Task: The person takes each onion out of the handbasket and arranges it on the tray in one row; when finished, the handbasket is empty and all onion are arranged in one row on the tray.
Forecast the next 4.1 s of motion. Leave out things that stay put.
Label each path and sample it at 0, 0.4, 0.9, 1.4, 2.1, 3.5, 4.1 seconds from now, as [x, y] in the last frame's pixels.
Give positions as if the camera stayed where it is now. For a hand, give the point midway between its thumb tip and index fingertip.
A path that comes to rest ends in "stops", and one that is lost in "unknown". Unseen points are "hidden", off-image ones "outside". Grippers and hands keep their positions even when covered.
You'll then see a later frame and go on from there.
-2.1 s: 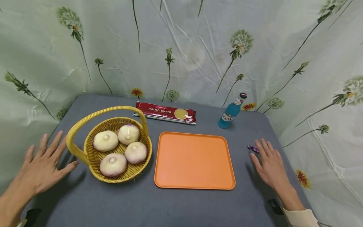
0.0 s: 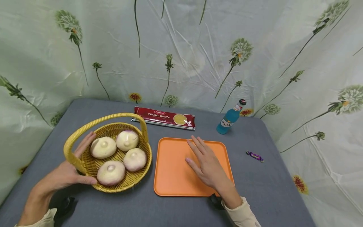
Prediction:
right hand: [185, 151] [170, 151] [149, 155] [134, 157] [128, 158] [127, 161] [128, 162]

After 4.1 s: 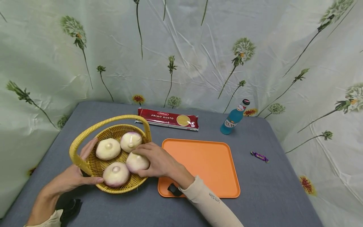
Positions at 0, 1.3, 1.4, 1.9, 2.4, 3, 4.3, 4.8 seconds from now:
peeled white-purple onion: [138, 162] [163, 155] [168, 155] [188, 155] [200, 156] [212, 159] [224, 162] [225, 162]
right hand: [132, 163] [157, 158] [162, 157] [182, 157] [194, 158] [207, 160] [220, 161] [221, 162]

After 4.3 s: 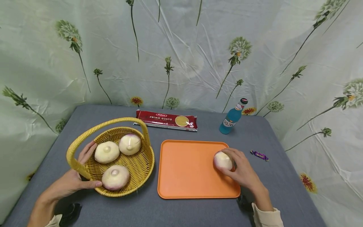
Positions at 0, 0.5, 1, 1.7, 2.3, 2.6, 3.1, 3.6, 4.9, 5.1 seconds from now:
right hand: [219, 161] [220, 162] [221, 163] [223, 163] [224, 161] [224, 159] [217, 157] [207, 158] [172, 160] [166, 163]

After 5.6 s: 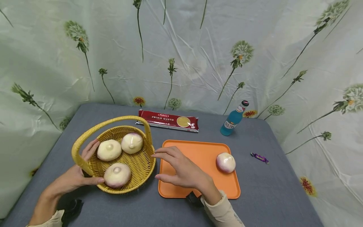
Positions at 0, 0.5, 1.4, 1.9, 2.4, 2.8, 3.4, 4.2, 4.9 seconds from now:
right hand: [151, 168] [134, 174] [113, 177] [112, 177] [111, 175] [112, 176] [113, 177] [113, 177] [114, 174]

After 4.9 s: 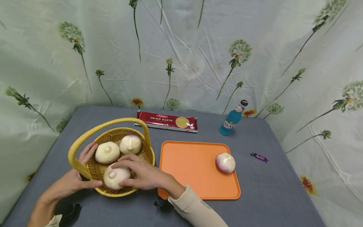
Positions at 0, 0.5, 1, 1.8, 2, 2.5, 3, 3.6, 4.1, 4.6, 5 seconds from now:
peeled white-purple onion: [117, 176] [123, 172] [129, 170] [150, 162] [155, 162] [164, 161] [177, 161] [191, 158] [198, 156] [204, 156] [208, 156]
right hand: [112, 177] [120, 174] [127, 173] [148, 165] [153, 164] [164, 163] [174, 162] [187, 159] [192, 158] [200, 157] [203, 157]

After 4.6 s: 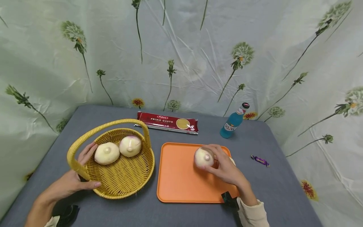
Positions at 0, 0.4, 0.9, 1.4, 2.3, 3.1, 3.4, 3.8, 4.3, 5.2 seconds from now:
right hand: [200, 159] [204, 159] [205, 159] [203, 161] [203, 163] [204, 164] [204, 164] [204, 162] [193, 158] [159, 160]

